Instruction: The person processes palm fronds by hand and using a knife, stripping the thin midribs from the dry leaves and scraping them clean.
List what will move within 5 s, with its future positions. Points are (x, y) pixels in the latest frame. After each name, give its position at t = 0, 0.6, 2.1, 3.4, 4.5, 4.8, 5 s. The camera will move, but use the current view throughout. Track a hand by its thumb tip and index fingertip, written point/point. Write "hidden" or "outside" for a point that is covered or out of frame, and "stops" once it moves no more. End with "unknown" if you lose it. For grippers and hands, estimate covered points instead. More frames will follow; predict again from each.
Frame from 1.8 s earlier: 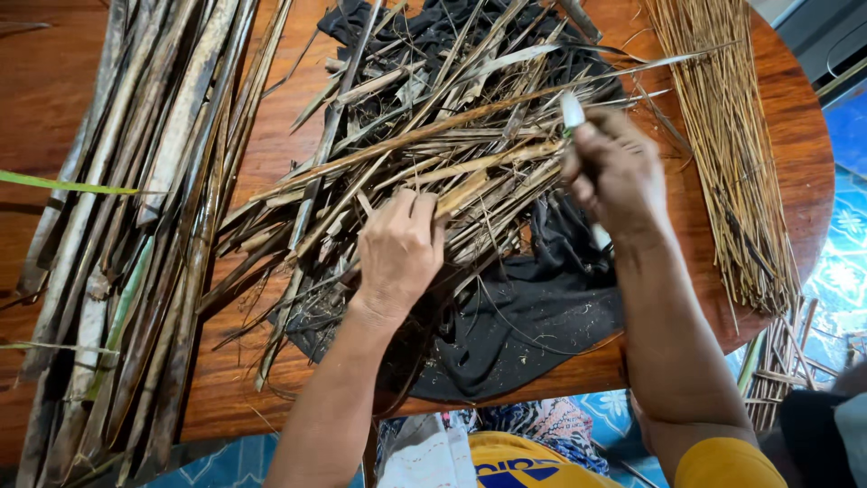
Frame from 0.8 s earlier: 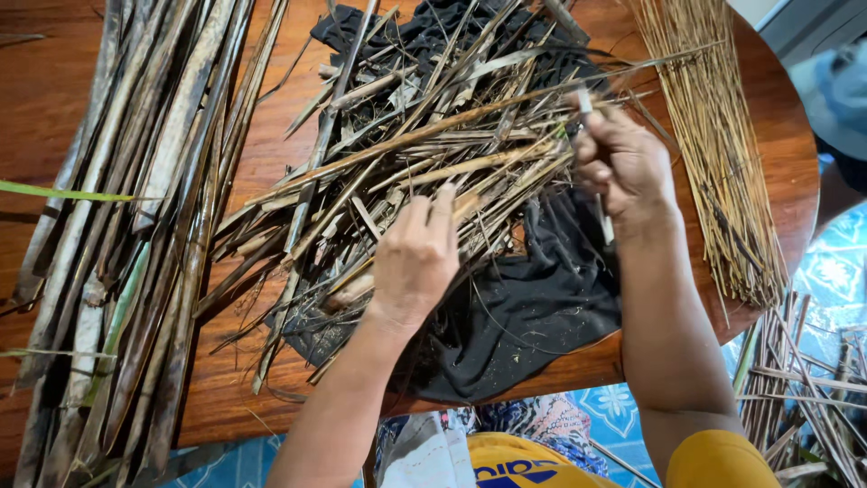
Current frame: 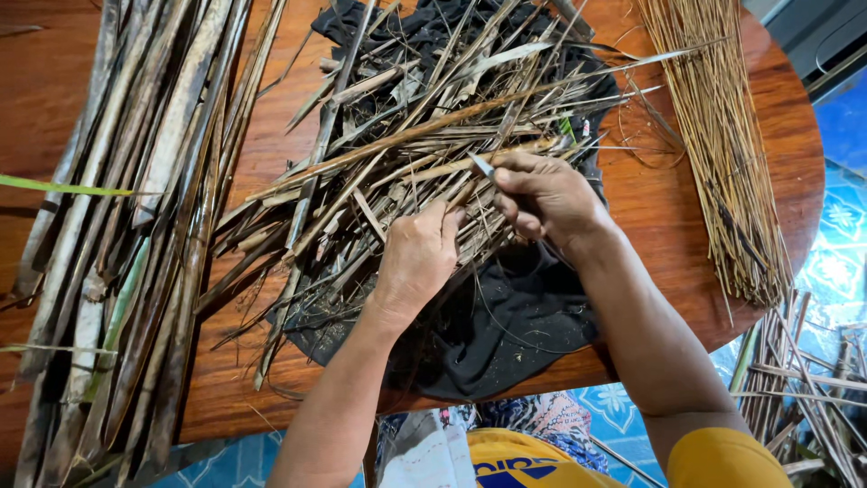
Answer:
small steel knife: (518, 197) (562, 159) (593, 169) (590, 173) (586, 160) (496, 223) (545, 183)
dry palm leaflet with thin midrib: (458, 211) (461, 213) (459, 203) (417, 197) (435, 208) stops
left hand: (459, 213)/(450, 227) (458, 235)/(450, 248) (466, 220)/(457, 189) (422, 211)/(403, 205) (429, 210)/(433, 206) (431, 206)/(433, 198) (435, 203)/(439, 194)
right hand: (497, 177)/(489, 165) (552, 128)/(545, 127) (589, 116)/(571, 100) (585, 115)/(581, 101) (578, 117)/(575, 93) (471, 204)/(450, 188) (529, 154)/(516, 123)

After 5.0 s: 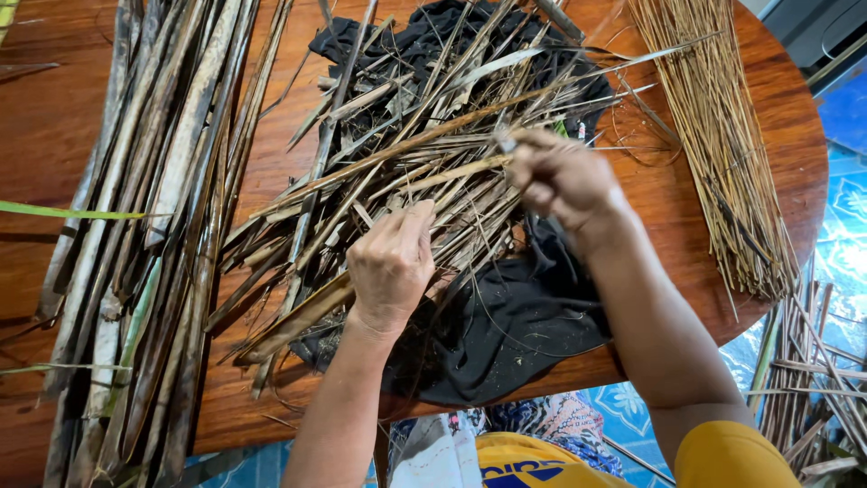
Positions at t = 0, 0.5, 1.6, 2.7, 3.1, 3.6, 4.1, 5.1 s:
small steel knife: (538, 187) (506, 217) (501, 232) (486, 241) (552, 193) (572, 179) (468, 259) (474, 257)
dry palm leaflet with thin midrib: (433, 213) (433, 211) (437, 232) (423, 234) (415, 253) (329, 274) (402, 242) (411, 242)
left hand: (430, 213)/(434, 203) (428, 212)/(429, 208) (433, 236)/(444, 237) (420, 242)/(426, 242) (411, 267)/(421, 269) (315, 282)/(318, 282) (398, 249)/(399, 246) (413, 249)/(409, 252)
right hand: (520, 160)/(506, 131) (487, 185)/(474, 172) (476, 210)/(462, 187) (463, 221)/(443, 210) (534, 147)/(524, 133) (568, 130)/(554, 106) (443, 243)/(422, 220) (451, 236)/(427, 219)

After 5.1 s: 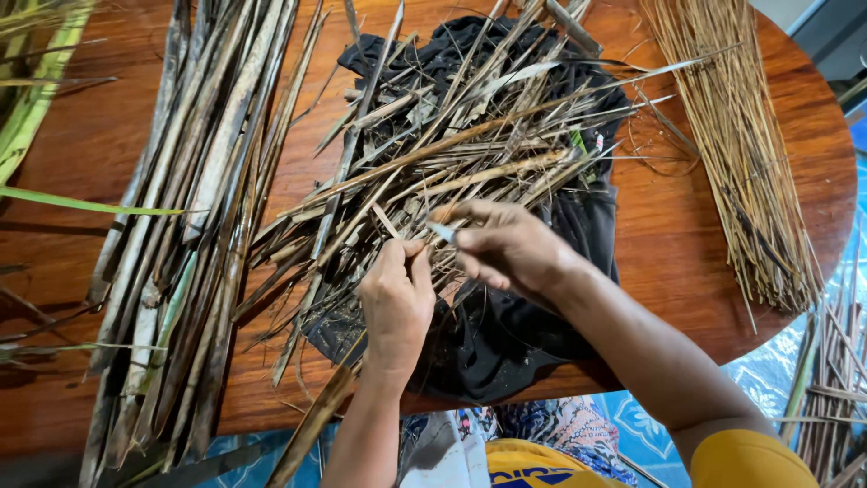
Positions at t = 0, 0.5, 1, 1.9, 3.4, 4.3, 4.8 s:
small steel knife: (482, 258) (541, 212) (488, 253) (562, 204) (591, 186) (555, 209) (463, 273)
dry palm leaflet with thin midrib: (423, 241) (429, 252) (419, 245) (426, 271) (414, 287) (403, 278) (409, 264)
left hand: (424, 249)/(421, 251) (427, 257)/(424, 261) (421, 247)/(416, 255) (422, 275)/(420, 282) (412, 295)/(418, 304) (397, 284)/(395, 286) (412, 268)/(406, 275)
right hand: (460, 237)/(439, 220) (520, 167)/(506, 146) (461, 220)/(447, 206) (540, 149)/(526, 129) (576, 133)/(566, 104) (537, 160)/(520, 135) (443, 252)/(419, 249)

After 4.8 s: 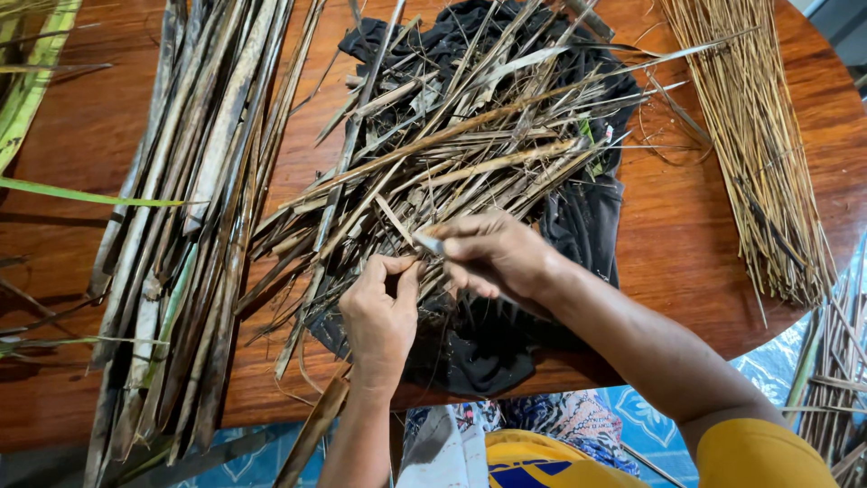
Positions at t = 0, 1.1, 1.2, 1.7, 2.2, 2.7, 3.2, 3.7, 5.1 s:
small steel knife: (470, 267) (507, 250) (507, 248) (513, 246) (502, 249) (571, 201) (482, 267) (591, 188) (580, 162)
dry palm leaflet with thin midrib: (415, 258) (442, 218) (443, 218) (447, 228) (447, 226) (442, 255) (423, 249) (395, 276) (363, 309)
left hand: (417, 261)/(412, 269) (436, 221)/(441, 224) (440, 221)/(444, 224) (444, 235)/(455, 237) (446, 233)/(453, 234) (436, 266)/(443, 266) (424, 260)/(434, 260) (389, 282)/(396, 284) (354, 315)/(366, 321)
right hand: (450, 245)/(425, 242) (479, 216)/(460, 193) (482, 212)/(463, 194) (487, 204)/(473, 197) (474, 220)/(466, 214) (553, 139)/(543, 128) (453, 246)/(433, 234) (577, 131)/(565, 119) (574, 118)/(568, 94)

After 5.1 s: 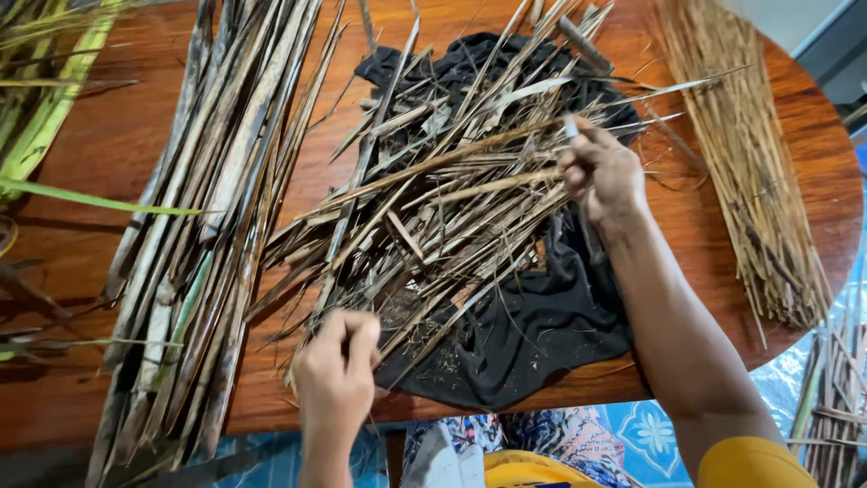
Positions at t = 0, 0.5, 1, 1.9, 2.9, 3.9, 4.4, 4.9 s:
small steel knife: (583, 183) (555, 221) (514, 270) (572, 231) (524, 277) (554, 223) (520, 281) (530, 263)
dry palm leaflet with thin midrib: (373, 319) (437, 286) (446, 269) (449, 294) (426, 297) (410, 276) (400, 262) (437, 263)
left hand: (365, 323)/(376, 329) (441, 293)/(440, 289) (444, 273)/(450, 279) (441, 296)/(455, 301) (428, 302)/(440, 307) unknown
right hand: (577, 142)/(572, 119) (539, 182)/(530, 193) (481, 234)/(477, 243) (547, 182)/(519, 167) (505, 222)/(478, 211) (550, 181)/(532, 174) (493, 245)/(459, 235) (501, 217)/(504, 219)

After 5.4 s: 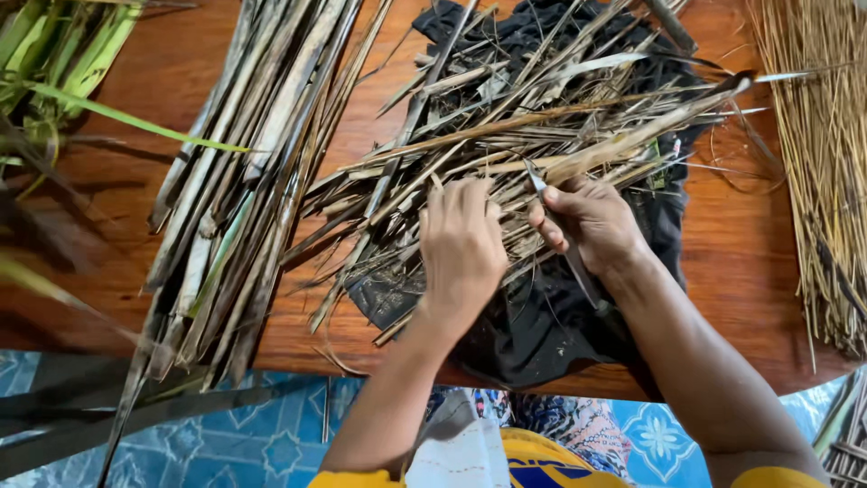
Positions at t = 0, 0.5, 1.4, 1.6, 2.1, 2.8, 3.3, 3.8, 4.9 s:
small steel knife: (565, 237) (559, 244) (556, 226) (557, 222) (609, 196) (661, 205) (556, 226) (619, 183) (595, 194)
dry palm leaflet with thin midrib: (494, 206) (459, 162) (499, 184) (503, 193) (508, 210) (437, 177) (494, 202) (507, 222) (495, 214)
short tan leaf strip: hidden hidden hidden hidden (613, 139) (612, 86) (534, 153) stops
left hand: (495, 207)/(500, 204) (483, 171)/(485, 176) (497, 188)/(499, 187) (504, 196)/(506, 199) (506, 215)/(506, 220) (440, 182)/(449, 186) (502, 204)/(512, 209) (508, 216)/(517, 225) (495, 218)/(504, 222)
right hand: (546, 194)/(546, 191) (537, 204)/(526, 194) (538, 212)/(526, 178) (539, 206)/(532, 175) (606, 172)/(602, 153) (618, 159)/(591, 145) (539, 205)/(525, 182) (618, 152)/(610, 141) (586, 166)/(581, 164)

